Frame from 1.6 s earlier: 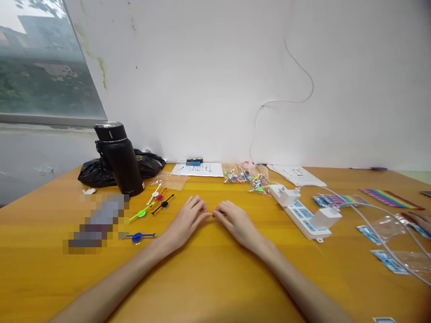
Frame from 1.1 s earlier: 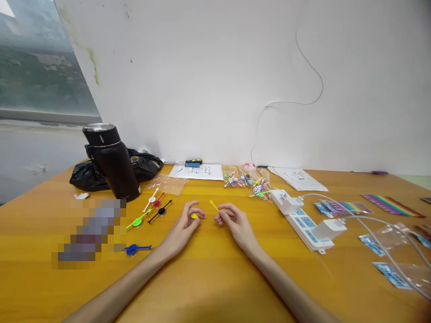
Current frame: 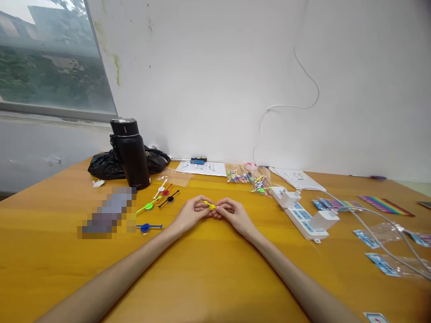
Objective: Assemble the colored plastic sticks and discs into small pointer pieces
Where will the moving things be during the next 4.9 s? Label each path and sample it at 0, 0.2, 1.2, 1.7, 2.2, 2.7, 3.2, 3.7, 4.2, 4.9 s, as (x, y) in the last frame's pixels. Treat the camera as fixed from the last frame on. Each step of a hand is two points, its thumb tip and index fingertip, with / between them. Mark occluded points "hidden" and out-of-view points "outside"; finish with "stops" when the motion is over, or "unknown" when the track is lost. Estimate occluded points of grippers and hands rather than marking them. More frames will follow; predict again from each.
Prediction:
yellow plastic stick: (211, 205) (212, 204) (210, 206) (208, 209) (208, 208) (208, 200) (209, 197) (226, 189) (224, 189) (212, 206)
yellow plastic disc: (211, 208) (212, 206) (211, 207) (211, 205) (210, 203) (209, 200) (209, 197) (226, 189) (223, 190) (211, 207)
left hand: (215, 210)/(212, 204) (216, 210)/(216, 202) (217, 210)/(218, 207) (217, 211)/(222, 209) (218, 212)/(221, 210) (209, 197)/(212, 199) (211, 201)/(215, 197) (215, 215)/(223, 218) (214, 218)/(221, 222) (215, 209)/(215, 205)
right hand: (218, 207)/(217, 208) (219, 207)/(217, 207) (215, 208)/(217, 206) (214, 212)/(211, 214) (215, 212)/(211, 214) (218, 208)/(216, 217) (220, 205)/(216, 213) (223, 202)/(219, 205) (221, 204)/(217, 207) (211, 222)/(214, 230)

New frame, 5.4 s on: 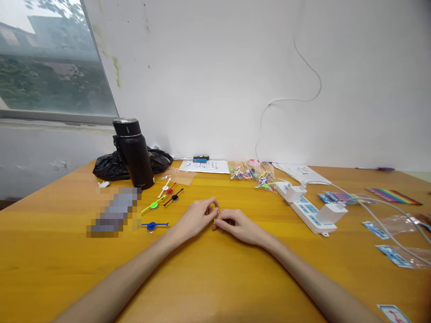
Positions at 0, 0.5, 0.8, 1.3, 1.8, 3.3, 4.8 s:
yellow plastic stick: (215, 206) (213, 210) (204, 208) (193, 206) (181, 204) stops
yellow plastic disc: (215, 206) (213, 209) (204, 207) (193, 206) (181, 204) stops
small clear plastic bag: (181, 177) (181, 177) (181, 177) (181, 177) hidden (184, 176) (200, 173)
left hand: (218, 209)/(218, 213) (216, 209)/(217, 209) (188, 201)/(187, 202) (192, 195)/(189, 196) (214, 213)/(215, 214) (191, 186)/(195, 175) (202, 177)/(204, 166)
right hand: (217, 222)/(215, 230) (217, 219)/(214, 229) (217, 218)/(214, 229) (218, 216)/(215, 227) (231, 205)/(234, 212) stops

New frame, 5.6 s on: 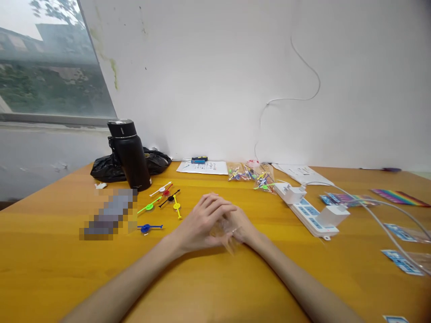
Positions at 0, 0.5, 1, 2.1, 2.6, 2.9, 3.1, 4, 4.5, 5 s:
yellow plastic stick: (177, 207) (178, 201) hidden (205, 197) (213, 205) (211, 205) (209, 205) (202, 205) hidden hidden
yellow plastic disc: (176, 206) hidden hidden (205, 197) hidden hidden hidden (202, 209) hidden hidden
small clear plastic bag: (226, 233) (219, 231) (217, 220) (207, 198) (214, 202) (212, 201) (210, 201) (202, 197) (202, 204) (203, 212)
left hand: (234, 238)/(238, 213) (228, 235)/(228, 207) (223, 224)/(220, 198) (216, 204)/(208, 187) (221, 198)/(213, 188) unknown
right hand: (216, 220)/(212, 210) (194, 230)/(191, 205) unknown

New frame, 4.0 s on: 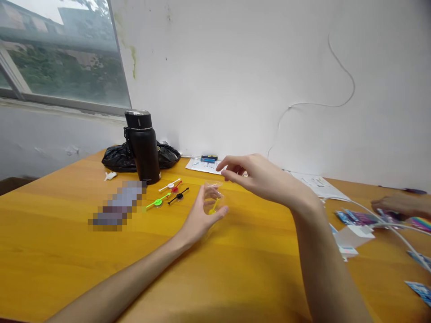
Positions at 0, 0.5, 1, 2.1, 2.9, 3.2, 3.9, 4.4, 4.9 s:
black plastic pointer: (179, 196) (179, 196) hidden hidden hidden (211, 206) (208, 205) (212, 208) (207, 209)
green plastic pointer: (158, 202) (158, 202) (158, 202) (158, 202) (202, 181) (233, 166) hidden hidden hidden
red plastic pointer: (174, 189) (174, 189) (174, 189) (174, 189) (174, 189) (174, 189) (174, 189) (172, 190) (176, 179)
small clear plastic bag: (215, 201) (215, 208) (214, 215) hidden (221, 192) (212, 198) (210, 198) (220, 202) (210, 207)
right hand: (226, 173)/(219, 177) (177, 206)/(171, 203) (184, 179)/(175, 183) (178, 189)/(174, 192) unknown

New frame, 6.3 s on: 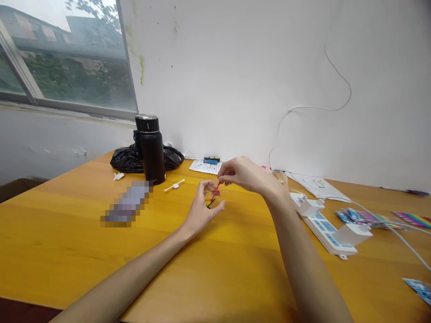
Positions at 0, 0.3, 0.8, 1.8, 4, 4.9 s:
white plastic pointer: (176, 186) (176, 186) (176, 186) (221, 152) (221, 177) (214, 189)
small clear plastic bag: (214, 198) (214, 198) (227, 196) (215, 196) hidden (208, 198)
left hand: (224, 201)/(216, 187) (223, 201)/(216, 185) (223, 210)/(218, 194) (222, 201)/(218, 187) unknown
right hand: (223, 180)/(219, 183) (221, 194)/(220, 198) (186, 192)/(179, 189) (241, 156)/(237, 155) (231, 163)/(226, 164) (216, 186)/(210, 188)

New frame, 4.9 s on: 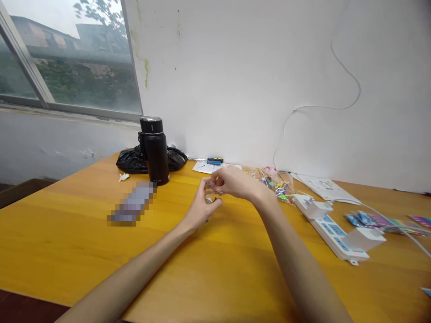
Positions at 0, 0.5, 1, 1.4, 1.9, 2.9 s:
green plastic pointer: hidden (209, 216) (213, 222) (226, 195) (225, 199) (224, 206)
red plastic pointer: hidden hidden (205, 223) (218, 202) hidden hidden
small clear plastic bag: (212, 199) (209, 209) (211, 216) (224, 194) (229, 203) (218, 200)
left hand: (223, 199)/(217, 186) (211, 189)/(215, 181) (215, 197)/(227, 186) (233, 213)/(230, 185) (235, 202)/(230, 193) (217, 181)/(220, 177)
right hand: (219, 187)/(214, 189) (221, 175)/(219, 185) (214, 181)/(214, 186) (232, 165)/(232, 172) (236, 169)/(237, 175) (237, 180)/(234, 179)

